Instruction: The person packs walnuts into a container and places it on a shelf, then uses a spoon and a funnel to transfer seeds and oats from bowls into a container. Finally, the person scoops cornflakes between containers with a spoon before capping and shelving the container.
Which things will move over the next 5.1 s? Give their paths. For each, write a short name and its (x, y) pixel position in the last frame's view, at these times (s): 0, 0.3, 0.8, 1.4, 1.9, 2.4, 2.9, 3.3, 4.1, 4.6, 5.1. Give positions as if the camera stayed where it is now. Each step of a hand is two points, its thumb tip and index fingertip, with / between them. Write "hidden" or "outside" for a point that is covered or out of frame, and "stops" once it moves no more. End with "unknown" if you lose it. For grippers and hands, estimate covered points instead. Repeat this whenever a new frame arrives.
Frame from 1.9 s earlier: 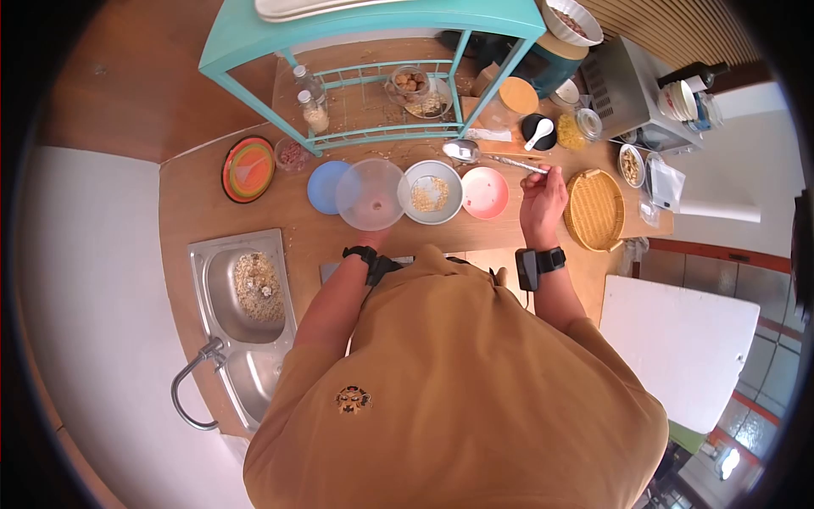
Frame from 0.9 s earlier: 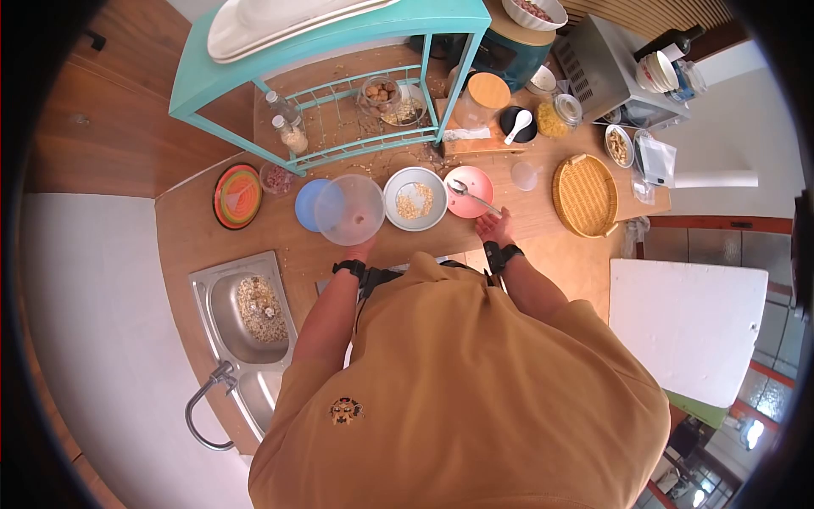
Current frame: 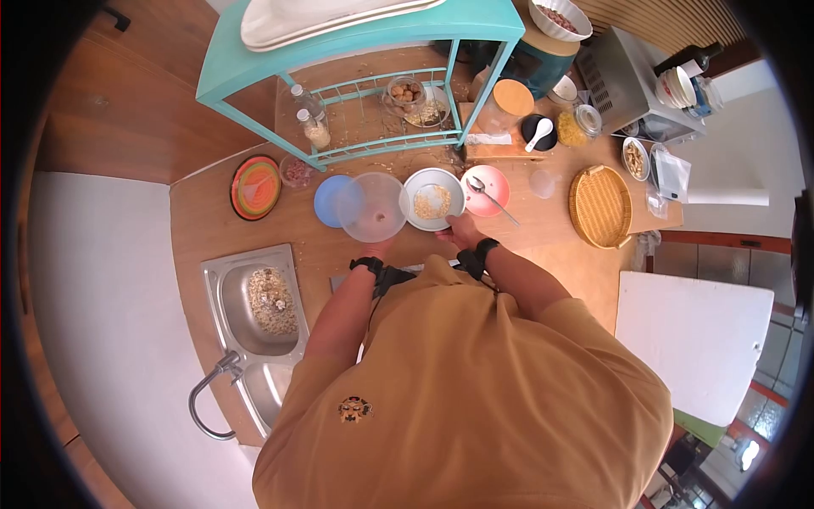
white bowl with blue rings: (432, 200) (450, 193) (475, 166) (410, 166) (385, 182) (379, 193) (457, 160) (438, 189) (428, 188) stops
translucent plastic funnel: (374, 207) (376, 208) (379, 207) (386, 203) (390, 201) (390, 204) (384, 204) (371, 207) (260, 248) (251, 236) (281, 229)
left hand: (401, 230)/(400, 217) (400, 231)/(400, 219) (400, 232)/(398, 219) (394, 220)/(390, 208) (395, 218)/(390, 205) (397, 220)/(391, 205) (394, 222)/(393, 211) (389, 217)/(389, 207) (286, 246)/(295, 257) (261, 253)/(272, 270) (275, 241)/(268, 244)
right hand: (445, 217)/(440, 216) (458, 218)/(452, 210) (490, 199)/(481, 184) (439, 193)/(429, 180) (422, 200)/(426, 180) (414, 206)/(415, 189) (478, 190)/(468, 180) (458, 203)/(451, 204) (442, 207)/(437, 206) (443, 208)/(438, 211) (449, 233)/(452, 240)

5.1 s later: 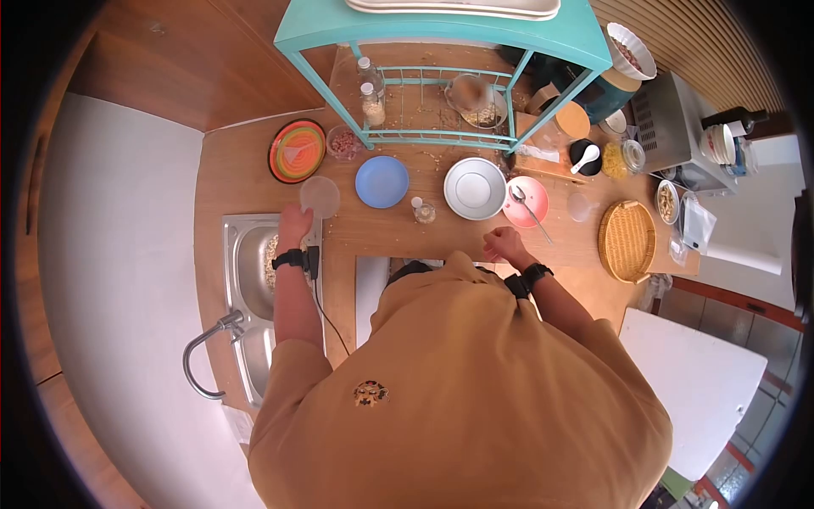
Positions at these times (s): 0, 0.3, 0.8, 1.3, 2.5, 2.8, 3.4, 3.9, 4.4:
small white bottle cap: (416, 202) (416, 202) (416, 202) (416, 202) (427, 212) stops
left hand: (311, 208)/(301, 210) (316, 202)/(306, 204) (317, 189)/(305, 193) (413, 204)/(416, 192) (423, 212)/(427, 205) (421, 207)/(421, 199) (424, 211)/(424, 201) (426, 209)/(427, 202) (432, 220)/(428, 207)
right hand: (487, 236)/(488, 243) (468, 229)/(473, 223) (421, 226)/(433, 202) (422, 221)/(426, 200) (423, 222)/(427, 204) stops

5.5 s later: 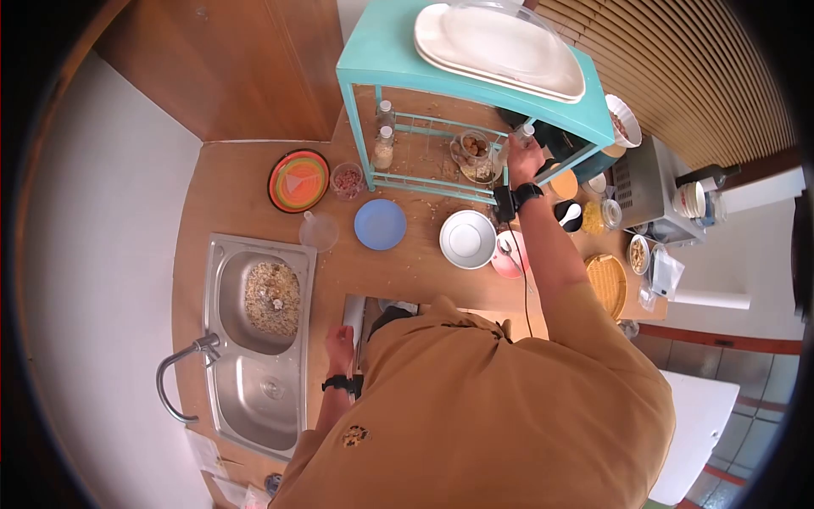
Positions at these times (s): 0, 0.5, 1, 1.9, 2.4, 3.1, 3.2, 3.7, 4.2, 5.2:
glass jar of cornflakes: (599, 216) (599, 216) (599, 216) (599, 216) (599, 216) (599, 216) (599, 216) (599, 216) (596, 215) (597, 256)
glass jar lid: (612, 214) (612, 214) (612, 214) (612, 214) (612, 214) (612, 214) (612, 214) (612, 214) (612, 210) (618, 251)
left hand: (350, 328)/(349, 329) (353, 355)/(354, 357) (353, 377)/(354, 379) (354, 360)/(357, 360) (352, 368)/(355, 369) (368, 326)/(370, 330) (378, 336)/(371, 337) (366, 341)/(361, 345) (365, 364)/(364, 374) (395, 295)/(392, 294)
right hand: (510, 137)/(520, 137) (510, 134)/(520, 139) (508, 135)/(518, 140) (503, 138)/(520, 141) (472, 194)/(492, 178) (512, 313)/(514, 316) (515, 313)/(516, 316) (583, 265)/(584, 269) (602, 214)/(622, 204) (614, 265)/(623, 230)

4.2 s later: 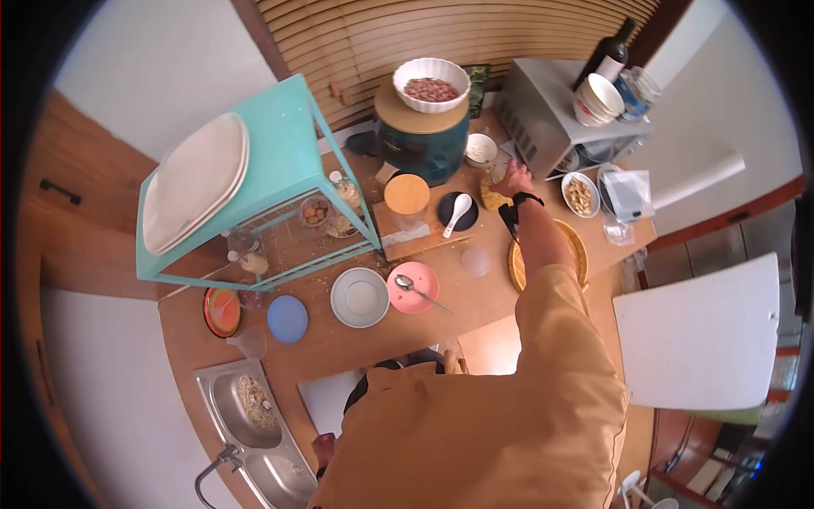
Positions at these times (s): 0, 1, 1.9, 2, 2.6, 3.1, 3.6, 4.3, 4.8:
glass jar of cornflakes: (496, 188) (464, 266) (312, 360) (309, 361) (318, 350) stops
glass jar lid: (505, 174) (469, 256) hidden hidden (310, 353) (308, 355) (304, 356) (296, 359) (281, 367)
left hand: (328, 436)/(330, 444) (311, 379)/(311, 378) (289, 353)/(296, 353) (283, 352)/(289, 352) (282, 350)/(292, 356) (289, 349)/(287, 346) (292, 350)/(288, 344) (309, 367)/(279, 345) (285, 376)/(269, 356)
right hand: (491, 189)/(513, 161) (463, 282)/(453, 233) (310, 373)/(289, 353) (306, 373)/(285, 352) (315, 358)/(327, 340) (310, 347)/(321, 340) (308, 349)/(309, 341) (325, 339)/(326, 337) (323, 339)/(325, 338)

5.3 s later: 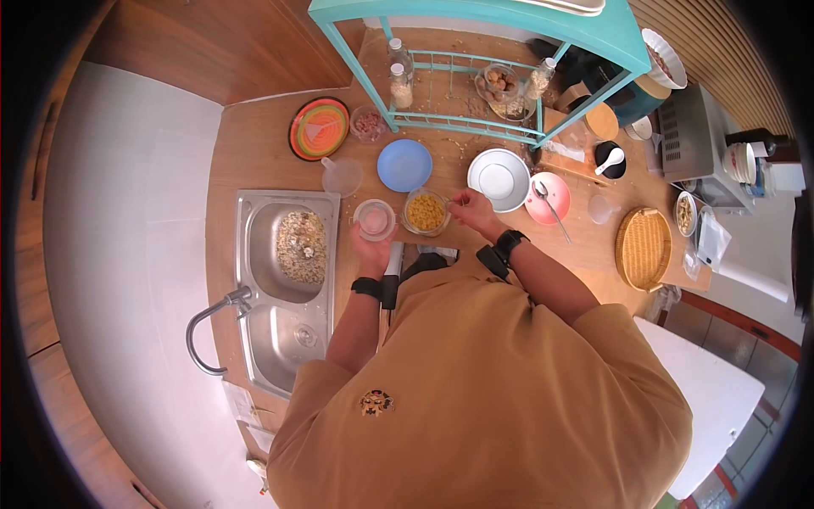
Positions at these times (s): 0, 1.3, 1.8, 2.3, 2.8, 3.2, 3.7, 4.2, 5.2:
clear cylindrical container: (584, 134) (584, 134) (584, 134) (584, 134) (584, 129) (598, 139) (537, 226) (527, 245) (497, 232)
round wooden lid: (600, 121) (600, 121) (600, 121) (600, 121) (598, 115) (609, 128) (563, 222) (555, 245) (573, 145)
left hand: (358, 222)/(373, 209) (439, 236)/(428, 192) (440, 235)/(429, 192) (441, 235)/(429, 193) (440, 234)/(425, 193) (441, 234)/(424, 192) (545, 256)/(548, 194) (540, 277)/(540, 217) (509, 254)/(490, 217)
right hand: (450, 206)/(456, 205) (450, 222)/(456, 218) (579, 233)/(591, 237) (596, 164)/(630, 154) (586, 128)/(615, 106) (597, 137)/(626, 117) (552, 242)/(576, 190) (551, 268)/(556, 213) (575, 148)/(568, 152)

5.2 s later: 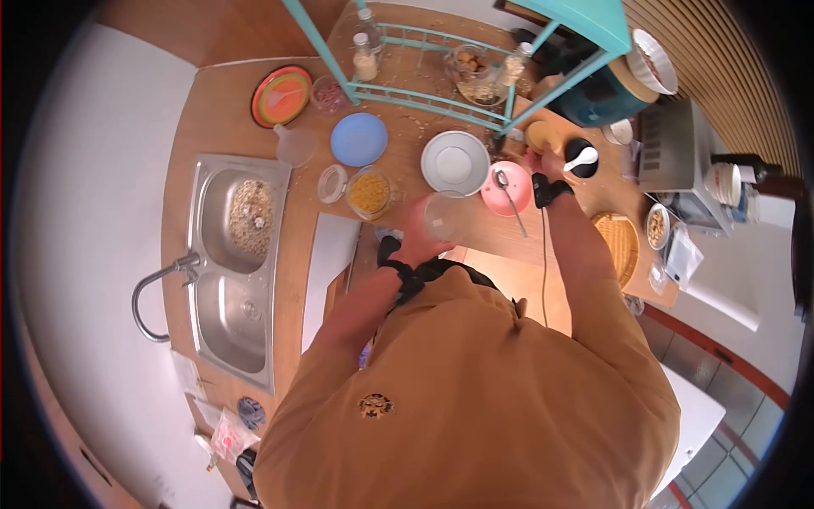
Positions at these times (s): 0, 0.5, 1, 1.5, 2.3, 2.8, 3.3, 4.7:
long metal spoon: (513, 201) (513, 201) (512, 203) (518, 205) (546, 203) (427, 202) (370, 185) (398, 190)
clear cylindrical container: (445, 216) (437, 212) (433, 201) (435, 197) stops
left hand: (455, 240)/(437, 198) (452, 232)/(424, 191) (448, 222)/(420, 183) (450, 218)/(422, 182) (437, 226)/(420, 201) (374, 220)/(355, 171) (363, 210)/(358, 166) (366, 212)/(361, 167)
right hand: (544, 140)/(536, 144) (545, 181)/(548, 195) (517, 231)/(511, 239) (531, 221)/(528, 229) (564, 233)/(559, 240) (478, 205)/(471, 208) (377, 195)/(376, 192) (431, 189)/(422, 191)

